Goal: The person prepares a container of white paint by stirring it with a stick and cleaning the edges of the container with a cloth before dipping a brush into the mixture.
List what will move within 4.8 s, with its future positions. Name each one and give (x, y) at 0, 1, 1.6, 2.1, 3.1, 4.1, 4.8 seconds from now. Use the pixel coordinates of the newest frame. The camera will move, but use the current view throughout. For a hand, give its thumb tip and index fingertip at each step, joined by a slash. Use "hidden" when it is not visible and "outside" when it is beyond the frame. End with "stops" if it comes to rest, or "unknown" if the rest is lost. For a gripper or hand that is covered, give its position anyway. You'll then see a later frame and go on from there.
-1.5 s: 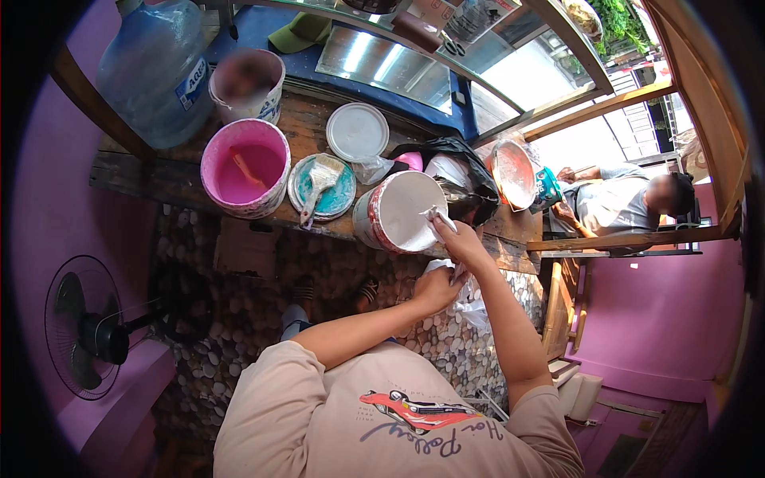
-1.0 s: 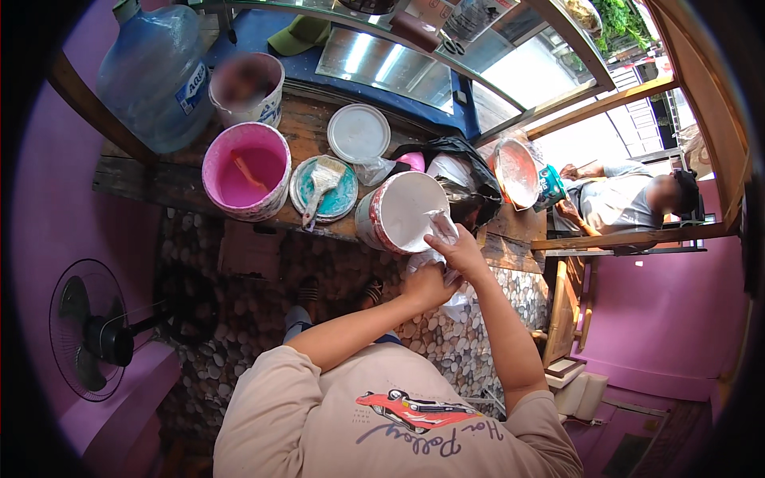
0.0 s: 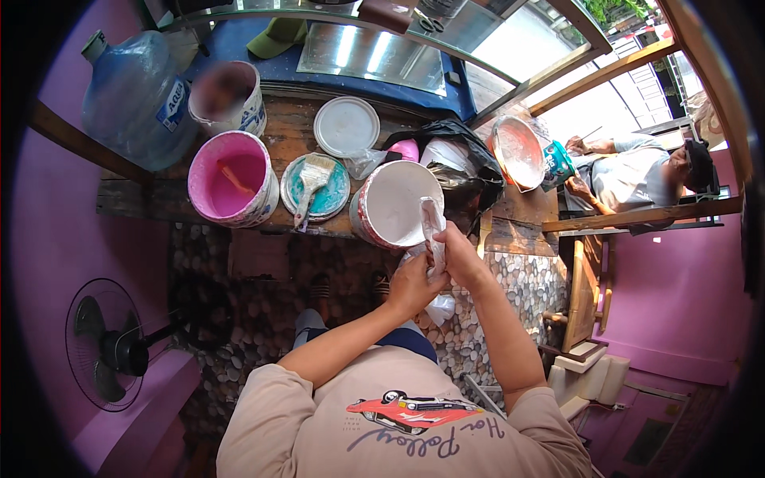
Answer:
crumpled white plastic bag: (435, 253) (393, 244) (382, 248) (371, 246) (372, 245) (377, 246) (377, 247)
wooden paintbrush with red-tipped handle: (484, 231) (484, 231) (484, 231) (472, 231) (510, 236) (432, 203) (434, 203)
left hand: (446, 276)/(431, 257) (398, 253)/(377, 238) (389, 231)/(373, 222) (379, 227)/(358, 215) (381, 225)/(359, 213) (384, 230)/(374, 218) (389, 235)/(378, 221)
right hand: (436, 226)/(429, 231) (392, 241)/(393, 229) (446, 229)/(445, 220) (466, 254)/(482, 254) (526, 260)/(520, 253) (467, 206)/(452, 205) (468, 206)/(455, 207)

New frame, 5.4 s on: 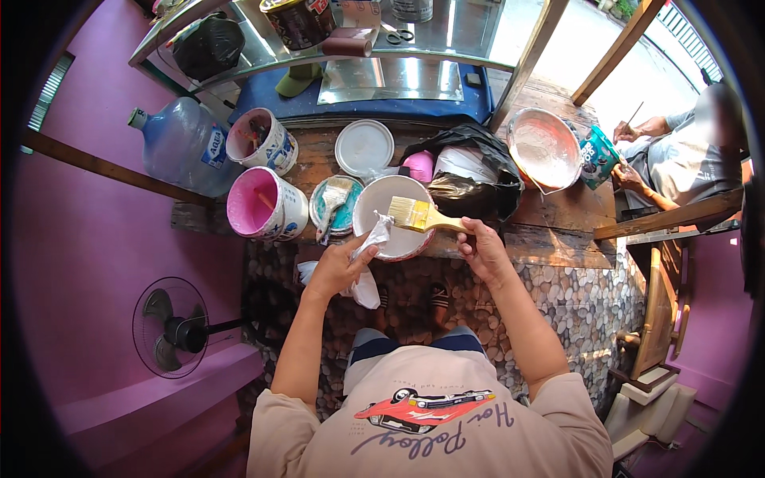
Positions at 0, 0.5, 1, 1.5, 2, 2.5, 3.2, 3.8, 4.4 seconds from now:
crumpled white plastic bag: (365, 261) (364, 261) (344, 267) (293, 229) (295, 144) (305, 128) (301, 146) (306, 143) (317, 149)
wooden paintbrush with red-tipped handle: (429, 217) (432, 212) (466, 207) (484, 211) (526, 233) (528, 245) (510, 243) (500, 243) (482, 237)
left hand: (376, 249)/(373, 233) (376, 250)/(372, 232) (337, 261)/(341, 244) (263, 215)/(272, 199) (266, 105)/(275, 97) (280, 103)/(281, 102) (280, 131)/(278, 131) (301, 138)/(281, 131) (303, 143)/(292, 135)
right hand: (466, 217)/(459, 222) (469, 215)/(467, 224) (504, 219)/(496, 226) (522, 228)/(512, 237) (556, 260)/(547, 266) (559, 276)/(546, 277) (542, 269)/(529, 269) (535, 269)/(524, 271) (520, 263)/(510, 265)

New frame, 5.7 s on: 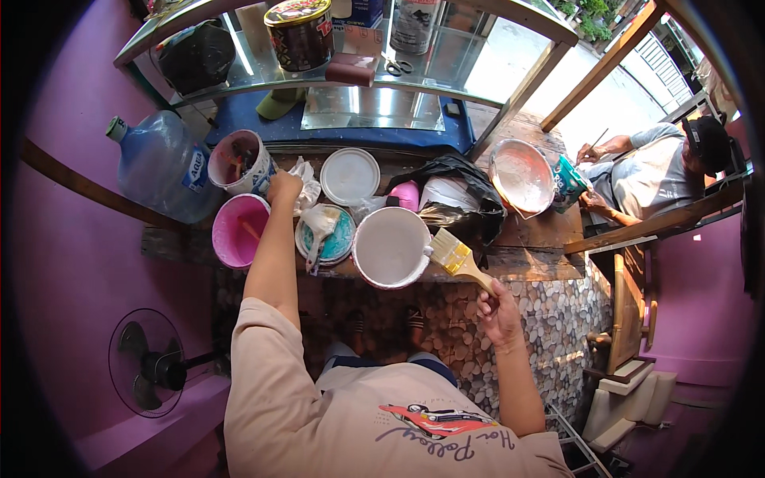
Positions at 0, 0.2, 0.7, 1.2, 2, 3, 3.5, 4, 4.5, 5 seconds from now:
wooden paintbrush with red-tipped handle: (463, 263) (455, 258) (420, 230) (395, 233) hidden (387, 237) (373, 239) (375, 238) (367, 232) (362, 229)
black-handled metal putty knife: (241, 161) (241, 161) (241, 161) (241, 161) (254, 160) (332, 146) (456, 252) (426, 250) (427, 246) (416, 243)
left hand: (294, 178)/(284, 176) (302, 164)/(289, 156) (424, 253)/(425, 224) (407, 232)/(402, 220) (401, 247)/(396, 230) (391, 242)/(385, 234) (371, 239)/(366, 235) (375, 237)/(370, 231) (366, 233)/(362, 227) (358, 230)/(353, 223)
right hand: (496, 281)/(483, 276) (492, 271)/(479, 267) (428, 232)/(427, 227) (356, 178)/(379, 180) (263, 161)/(267, 154) (381, 145)/(379, 147) (479, 264)/(483, 257) (440, 254)/(447, 251) (443, 248)/(451, 246) (414, 249)/(423, 243)

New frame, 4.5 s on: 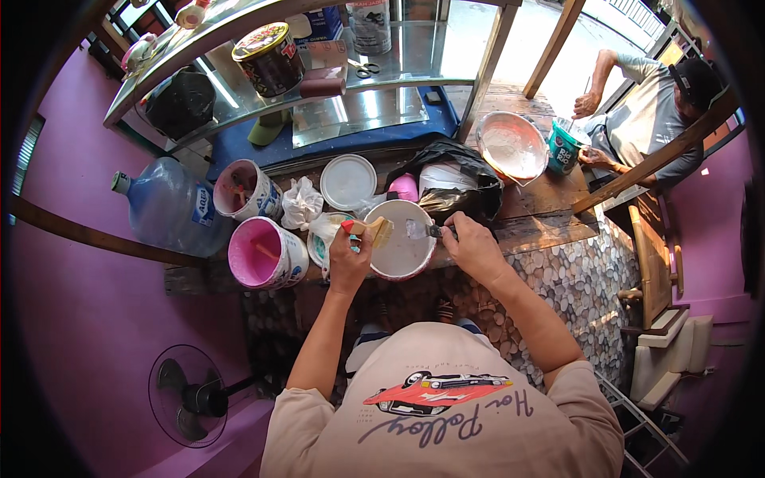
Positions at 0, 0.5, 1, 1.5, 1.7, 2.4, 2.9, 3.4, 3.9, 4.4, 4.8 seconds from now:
wooden paintbrush with red-tipped handle: (369, 229) (363, 227) (345, 233) (329, 235) (325, 235) (339, 215) (328, 233) (323, 233) stops
black-handled metal putty knife: (427, 231) (420, 231) (411, 244) (407, 247) (405, 249) (410, 248) (409, 235) (396, 244) (405, 252) (411, 234) (408, 236)
left hand: (369, 231)/(364, 226) (360, 229)/(354, 223) (340, 239)/(332, 233) (317, 240)/(312, 237) (313, 241)/(310, 236) (329, 224)/(326, 221) (316, 244)/(313, 240) (309, 244)/(307, 239) (311, 249)/(308, 244) stops
right hand: (444, 230)/(452, 226) (420, 237)/(427, 230) (413, 250)/(421, 244) unknown

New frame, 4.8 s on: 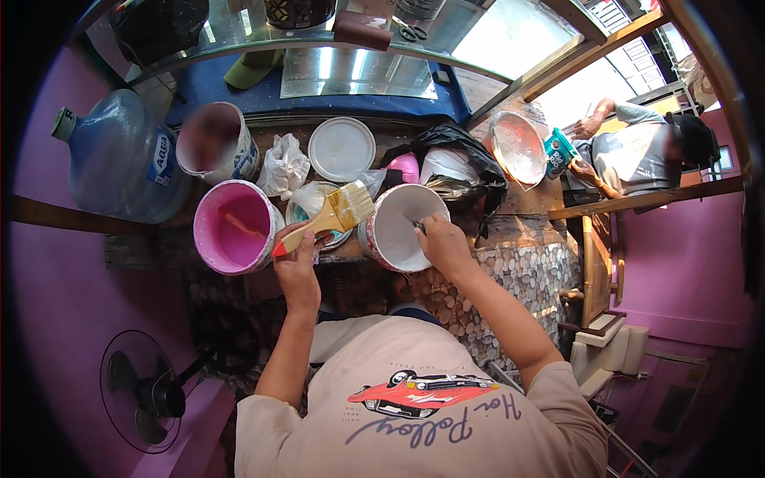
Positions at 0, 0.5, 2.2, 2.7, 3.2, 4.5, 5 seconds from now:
black-handled metal putty knife: (416, 223) (401, 228) (405, 225) (411, 224) (406, 222) (391, 232) (394, 231)
right hand: (416, 234)/(425, 232) (407, 235)/(415, 230) (408, 234)/(417, 230) (414, 232)/(422, 229) (411, 231)/(419, 229) (400, 236)/(409, 232) (400, 237)/(407, 233)

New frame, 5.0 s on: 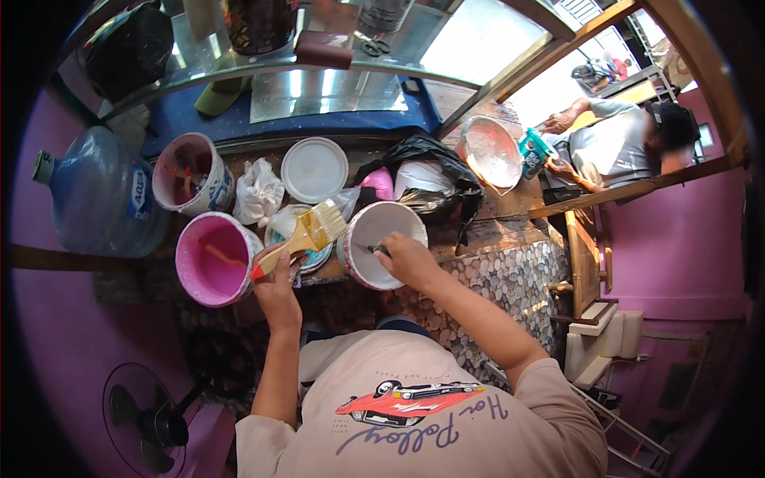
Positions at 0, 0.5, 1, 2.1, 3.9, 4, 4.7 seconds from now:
black-handled metal putty knife: (372, 249) (374, 249) (388, 253) (383, 232) (375, 247) (375, 245) (382, 259)
right hand: (378, 254)/(385, 250) (380, 254)/(388, 250) (391, 256)/(402, 250) (386, 241)/(393, 236) (379, 251)/(387, 247) (381, 249)/(388, 244) (386, 260)/(393, 254)

